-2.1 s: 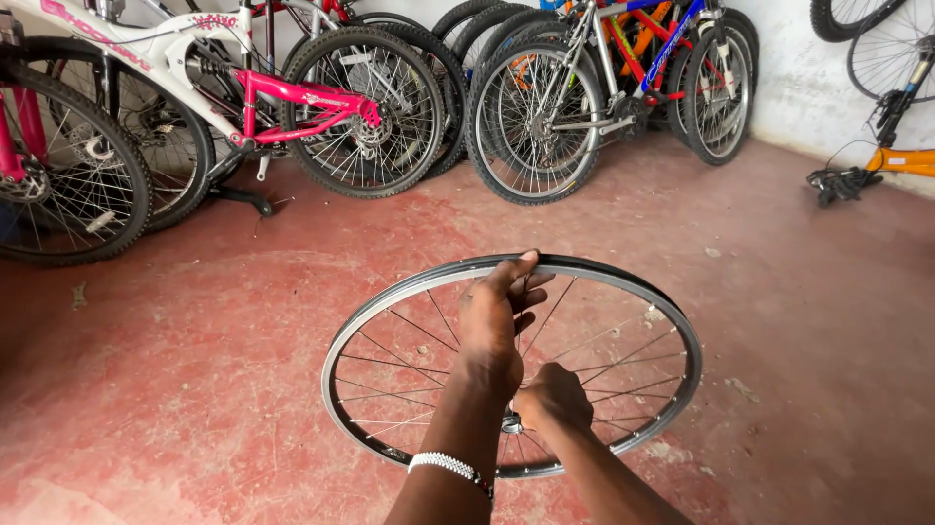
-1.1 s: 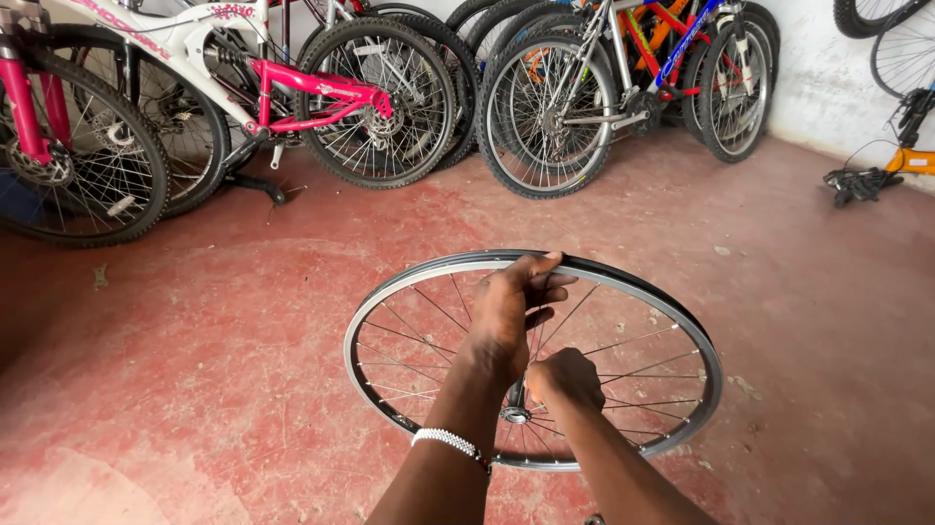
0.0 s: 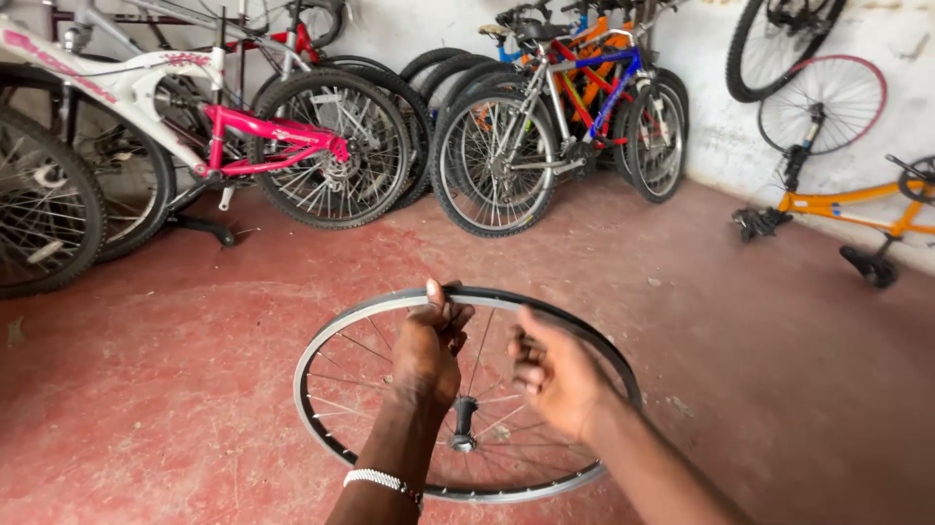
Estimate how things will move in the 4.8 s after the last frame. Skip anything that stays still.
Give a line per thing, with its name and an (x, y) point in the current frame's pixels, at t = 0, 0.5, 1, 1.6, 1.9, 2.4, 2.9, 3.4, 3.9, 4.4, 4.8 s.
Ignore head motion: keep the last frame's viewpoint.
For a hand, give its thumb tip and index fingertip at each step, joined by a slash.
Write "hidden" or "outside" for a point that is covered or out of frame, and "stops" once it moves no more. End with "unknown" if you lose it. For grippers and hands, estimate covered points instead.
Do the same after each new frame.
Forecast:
silver and black spoked bicycle wheel without tire: (469, 397) (491, 399) (498, 393) (501, 405) (502, 399) (497, 390) (489, 389) (482, 394) stops
left hand: (428, 286)/(455, 287) (423, 286)/(443, 298) (481, 282)/(499, 304) (469, 276)/(490, 296) (471, 274)/(495, 303) (467, 271)/(495, 295) (493, 271)/(500, 298) (502, 290)/(514, 280) (507, 287)/(511, 289) (509, 286)/(511, 294) (501, 277)/(518, 295)
right hand: (528, 309)/(512, 332) (541, 280)/(507, 316) (514, 279)/(512, 312) (532, 352)/(521, 331) (524, 339)/(521, 338) (539, 294)/(550, 298) (552, 274)/(543, 263) (527, 285)/(524, 268) (515, 287)/(519, 274) (522, 296)/(521, 279) (527, 283)/(526, 275)

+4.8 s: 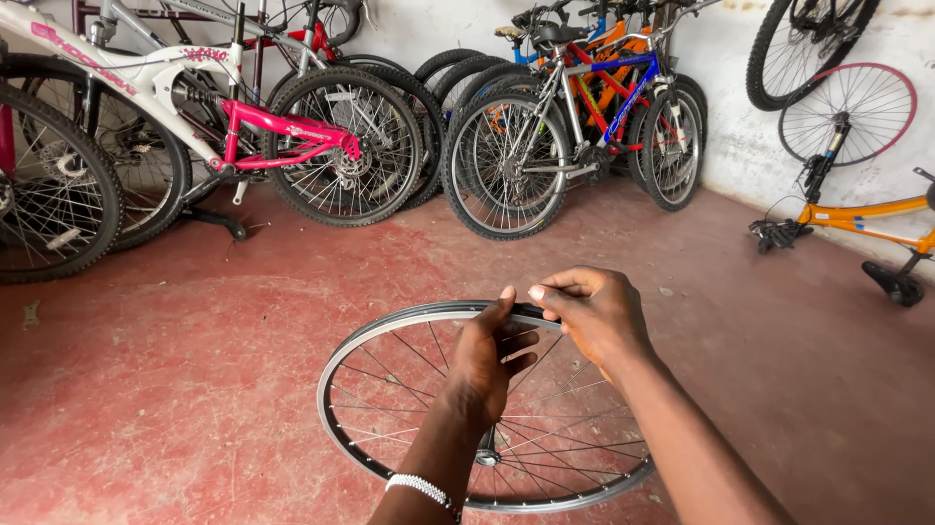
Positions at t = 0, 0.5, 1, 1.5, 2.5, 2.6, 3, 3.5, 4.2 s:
silver and black spoked bicycle wheel without tire: (491, 408) (491, 406) (508, 408) (509, 409) (516, 413) (515, 413) (511, 409) (516, 413) (522, 414)
left hand: (515, 292)/(530, 310) (524, 291)/(529, 320) (512, 289)/(538, 315) (525, 292)/(546, 317) (547, 301)/(557, 332) (545, 300)/(555, 331) (545, 301)/(555, 329) (556, 303)/(563, 333) (556, 300)/(564, 330)
right hand: (541, 299)/(539, 290) (553, 294)/(550, 283) (559, 296)/(565, 294) (560, 311)/(569, 309) (576, 321)/(586, 315) (578, 320)/(586, 316) (570, 321)/(582, 322) (584, 321)/(596, 319) (585, 319)/(596, 316)

